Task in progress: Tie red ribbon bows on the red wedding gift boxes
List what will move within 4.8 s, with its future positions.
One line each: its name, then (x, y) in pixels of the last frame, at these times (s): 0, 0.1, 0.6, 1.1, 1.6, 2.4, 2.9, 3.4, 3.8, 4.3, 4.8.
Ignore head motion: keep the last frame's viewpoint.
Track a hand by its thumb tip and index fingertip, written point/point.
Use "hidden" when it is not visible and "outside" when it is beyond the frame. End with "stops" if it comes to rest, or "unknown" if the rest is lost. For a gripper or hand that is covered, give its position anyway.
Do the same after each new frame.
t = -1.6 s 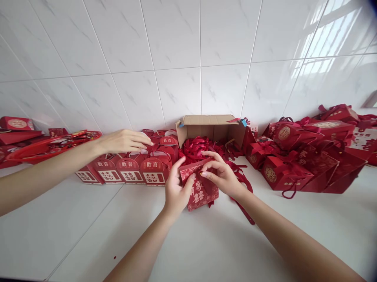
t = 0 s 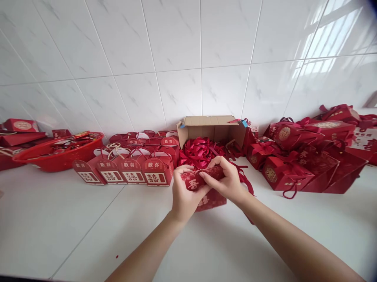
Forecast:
red floral gift box with ribbon handle: (205, 188) (210, 184) (240, 175) (227, 174) (224, 169) (223, 167) (223, 167) (228, 158) (230, 153) (224, 158) (219, 166)
left hand: (209, 181)/(192, 170) (210, 174)/(195, 163) (200, 154)/(194, 159) (214, 169)/(220, 169) (220, 168)/(227, 159) (216, 160)/(220, 167) (221, 159)/(221, 168) (223, 165)/(229, 167) (220, 173)/(218, 148) (210, 161)/(216, 148) (211, 156)/(214, 144)
right hand: (204, 173)/(211, 171) (209, 168)/(218, 167) (233, 164)/(243, 159) (228, 181)/(237, 182) (229, 173)/(239, 176) (228, 171)/(237, 173) (227, 170)/(232, 171) (234, 164)/(238, 171) (238, 163)/(247, 172) (229, 161)/(240, 166) (223, 158)/(233, 162)

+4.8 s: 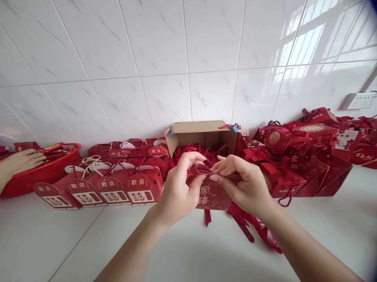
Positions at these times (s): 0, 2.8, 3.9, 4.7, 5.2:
red floral gift box with ribbon handle: (212, 190) outside stops
red gift box with rounded flaps and cord handle: (144, 186) (147, 187) (201, 206) (208, 204) (208, 204)
red satin ribbon: hidden hidden (243, 152) (231, 171) (247, 197)
left hand: (203, 175)/(205, 161) (163, 163)/(152, 153) (201, 211)/(217, 204) (235, 199)/(228, 214) outside

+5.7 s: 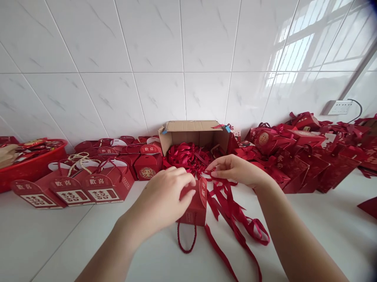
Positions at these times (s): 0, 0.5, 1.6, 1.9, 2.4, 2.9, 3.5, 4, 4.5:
red gift box with rounded flaps and cord handle: (193, 204) (192, 206) (189, 204) (189, 202) (198, 203) (198, 205) (199, 208) stops
red satin ribbon: (227, 219) (225, 221) (210, 201) (215, 171) (210, 186) (206, 192) (200, 190) stops
left hand: (192, 189)/(193, 195) (194, 186)/(199, 185) (190, 168)/(192, 170) (182, 190)/(177, 190) (189, 181)/(188, 184) (187, 181)/(190, 176) (189, 181)/(188, 190) (171, 181)/(169, 186) (183, 183)/(185, 183)
right hand: (211, 174)/(209, 174) (205, 186)/(206, 181) (200, 170)/(200, 176) (238, 148)/(235, 157) (200, 170)/(208, 180) (198, 186)/(210, 188) (195, 185)/(197, 192) (197, 179)/(200, 186) (226, 197)/(221, 190)

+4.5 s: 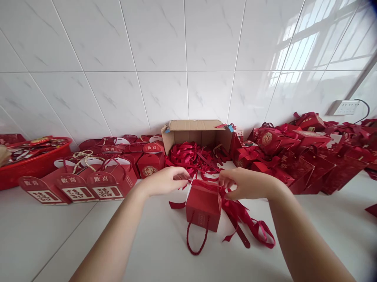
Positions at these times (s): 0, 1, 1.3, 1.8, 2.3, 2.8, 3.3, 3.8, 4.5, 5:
red gift box with rounded flaps and cord handle: (204, 205) (204, 205) (204, 205) (204, 205) (204, 205) (202, 219) (198, 226) (198, 226) (201, 238) (201, 239)
red satin ribbon: (204, 188) (203, 184) (203, 185) (203, 185) (200, 189) (199, 198) (197, 203) (197, 204) (197, 214) (195, 222)
left hand: (186, 182)/(188, 182) (177, 196)/(171, 201) (167, 181)/(162, 183) (149, 154)/(150, 156) (161, 157)/(163, 144) (153, 141)/(157, 142) (159, 144)/(156, 150) (163, 146)/(163, 149) (155, 147)/(150, 147) (153, 148)/(149, 151)
right hand: (230, 196)/(224, 190) (227, 181)/(240, 186) (238, 168)/(255, 178) (239, 144)/(227, 152) (234, 151)/(233, 143) (236, 153)/(242, 144) (242, 151)/(240, 152) (240, 153)/(239, 143) (245, 155)/(254, 133) (250, 162)/(259, 142)

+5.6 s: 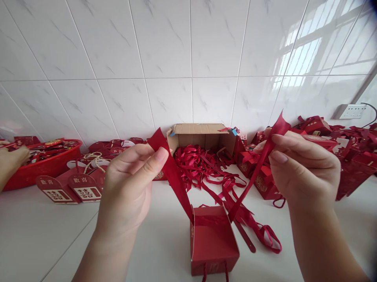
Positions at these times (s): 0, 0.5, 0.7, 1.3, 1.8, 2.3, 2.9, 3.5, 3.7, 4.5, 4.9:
red gift box with rounded flaps and cord handle: (213, 240) (213, 243) (213, 243) (213, 243) (213, 243) (213, 243) (208, 239) (216, 253) (220, 250) (220, 248) (219, 247)
red satin ribbon: (211, 219) (211, 174) (209, 179) (210, 187) (206, 181) (215, 186) (205, 219) (209, 225) (213, 224) (216, 224) (216, 227)
left hand: (164, 152)/(157, 154) (212, 187)/(194, 160) (214, 189)/(197, 158) (206, 179)/(205, 163) (205, 169)/(209, 165) (196, 194)/(202, 165) (133, 235)/(141, 225) (199, 226)/(195, 211) (206, 226)/(203, 211) (202, 216)/(185, 234) (199, 226)/(179, 235)
right hand: (271, 153)/(280, 138) (223, 202)/(220, 182) (217, 191)/(211, 175) (224, 186)/(215, 192) (223, 185)/(210, 189) (239, 190)/(233, 193) (285, 230)/(288, 237) (230, 221)/(228, 209) (220, 222)/(224, 210) (233, 221)/(248, 234) (238, 220)/(254, 231)

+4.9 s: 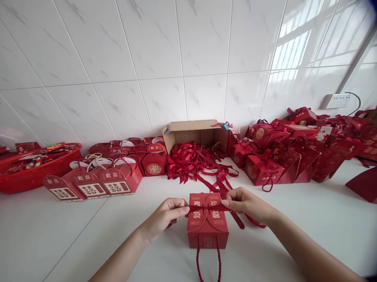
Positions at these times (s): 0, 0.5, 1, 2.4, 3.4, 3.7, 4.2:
red gift box with rounded flaps and cord handle: (207, 221) (206, 224) (205, 226) (207, 227) (200, 225) stops
red satin ribbon: (206, 208) (215, 191) (209, 196) (199, 201) (202, 189) (199, 194) (194, 200)
left hand: (191, 208)/(175, 216) (205, 196)/(193, 188) (198, 191)/(199, 194) (193, 201)/(190, 210) (203, 170)/(205, 172) (192, 196)/(191, 200) (193, 204)/(193, 204)
right hand: (225, 200)/(239, 209) (227, 186)/(228, 195) (219, 203)/(218, 199) (205, 204)/(202, 192) (197, 203)/(205, 213) (198, 200)/(208, 209) (200, 205)/(194, 201)

